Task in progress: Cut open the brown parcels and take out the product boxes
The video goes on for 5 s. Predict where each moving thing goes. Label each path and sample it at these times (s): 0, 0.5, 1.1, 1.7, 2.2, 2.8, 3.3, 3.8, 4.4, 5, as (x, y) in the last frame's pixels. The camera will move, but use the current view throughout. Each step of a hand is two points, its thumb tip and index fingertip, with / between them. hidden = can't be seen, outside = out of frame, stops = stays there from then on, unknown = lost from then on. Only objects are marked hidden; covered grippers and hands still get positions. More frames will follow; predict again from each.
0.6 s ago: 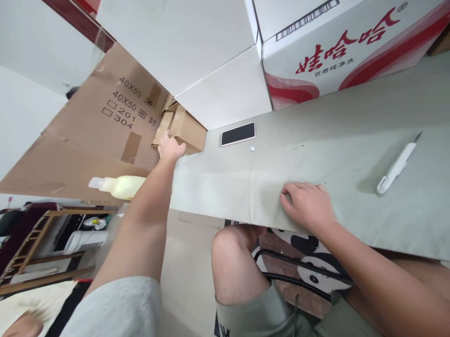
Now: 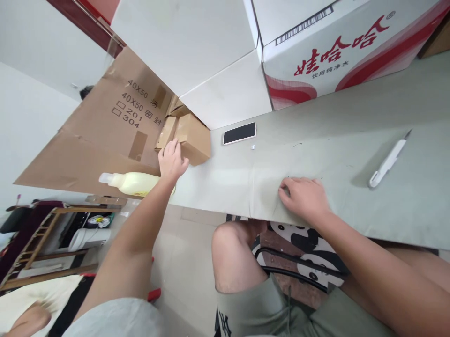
white utility knife: (390, 161) (390, 161) (397, 156) outside outside hidden outside (419, 244) (406, 248) (407, 247)
brown cardboard parcel: (193, 139) (271, 196) (368, 194) (331, 187) (329, 191) (338, 188) stops
left hand: (186, 160)/(182, 143) (229, 206)/(245, 189) (334, 227)/(371, 224) (332, 220)/(378, 217) (336, 228)/(377, 223) (308, 164)/(321, 146) unknown
right hand: (284, 188)/(284, 191) (309, 177)/(304, 173) (384, 174)/(376, 167) outside outside unknown

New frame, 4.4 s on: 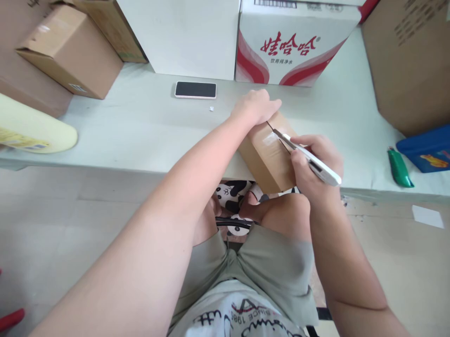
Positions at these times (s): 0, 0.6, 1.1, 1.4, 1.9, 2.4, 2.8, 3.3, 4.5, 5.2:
white utility knife: (309, 158) (310, 158) (313, 160) (320, 163) (349, 152) (312, 148) stops
brown cardboard parcel: (272, 152) (272, 152) (272, 152) (272, 150) (278, 148) (275, 147) (274, 153) (285, 158) (286, 159) (272, 161)
white Super Meal product box: hidden hidden hidden hidden hidden hidden hidden (282, 158) (282, 158) (288, 148)
left hand: (275, 104)/(269, 110) (274, 105)/(269, 109) (274, 105)/(268, 109) (274, 104)/(268, 110) (273, 102)/(267, 107) (269, 98)/(263, 110) (261, 109)/(259, 104) (239, 155)/(246, 153) (238, 168)/(240, 166) (232, 170)/(236, 171)
right hand: (294, 152)/(287, 146) (294, 155)/(289, 149) (295, 157)/(290, 150) (298, 157)/(293, 151) (333, 152)/(336, 144) (313, 162)/(318, 138) (301, 162)/(300, 152) (324, 131)/(311, 143) (345, 169)/(348, 165) (294, 172)/(295, 130)

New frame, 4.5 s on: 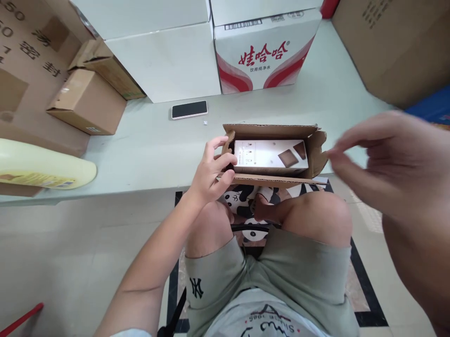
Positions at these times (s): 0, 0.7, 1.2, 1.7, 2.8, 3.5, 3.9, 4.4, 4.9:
brown cardboard parcel: (273, 154) (264, 158) (258, 118) (268, 105) (268, 105) (266, 108) (267, 90) (270, 77) (265, 77)
white Super Meal product box: (271, 154) (275, 144) (269, 160) (262, 182) outside (358, 89) (340, 79) (322, 69) (319, 65)
left hand: (233, 170)/(237, 169) (231, 174)/(235, 174) (234, 129)/(234, 125) (272, 261)/(252, 188) outside/(244, 46) (247, 121)/(245, 115) (250, 114)/(240, 125) stops
right hand: (323, 152)/(324, 148) (285, 164)/(278, 127) unknown

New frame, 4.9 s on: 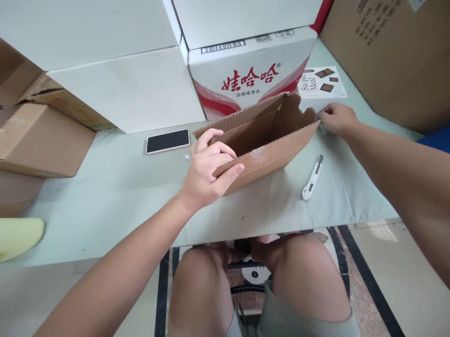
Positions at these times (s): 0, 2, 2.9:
brown cardboard parcel: (257, 142) (391, 99) (325, 64)
white Super Meal product box: (321, 87) (322, 56) hidden
left hand: (243, 165)/(230, 178) (225, 203)/(227, 190) (226, 206)/(226, 191)
right hand: (318, 115)/(319, 118) (358, 132)/(445, 107) (288, 121)/(298, 113)

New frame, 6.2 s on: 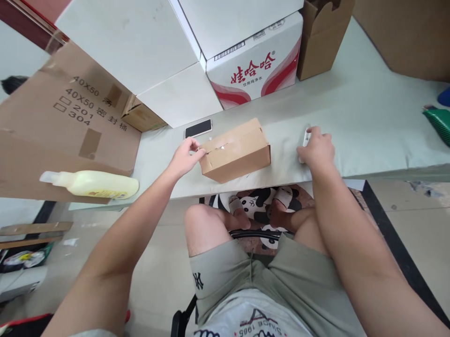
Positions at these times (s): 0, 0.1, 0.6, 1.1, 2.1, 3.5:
white utility knife: (306, 143) (300, 141) (308, 121) (381, 100) (311, 118) (323, 115)
brown cardboard parcel: (236, 151) (236, 151) (243, 152) (276, 151) (271, 154) (273, 154)
left hand: (206, 152)/(200, 149) (210, 149)/(208, 142) (223, 148)/(223, 141) (261, 139)/(253, 146) (259, 135)/(257, 145) (258, 136)/(257, 145)
right hand: (300, 150)/(306, 134) (299, 151)/(304, 134) (302, 131)/(307, 110) (358, 105)/(359, 99) (283, 133)/(280, 137) (294, 134)/(296, 124)

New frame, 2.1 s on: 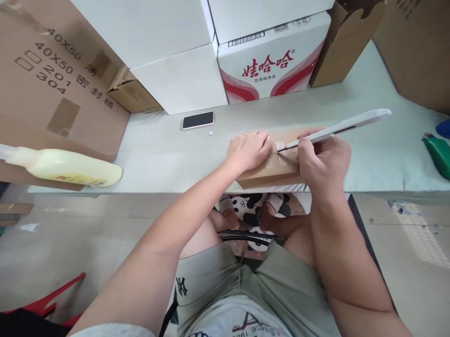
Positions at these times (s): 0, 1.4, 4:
white utility knife: (336, 128) (346, 127) (342, 132)
brown cardboard parcel: (278, 159) (279, 160) (262, 157)
right hand: (301, 139)/(296, 144) (310, 142)/(315, 132) (331, 153)/(301, 152)

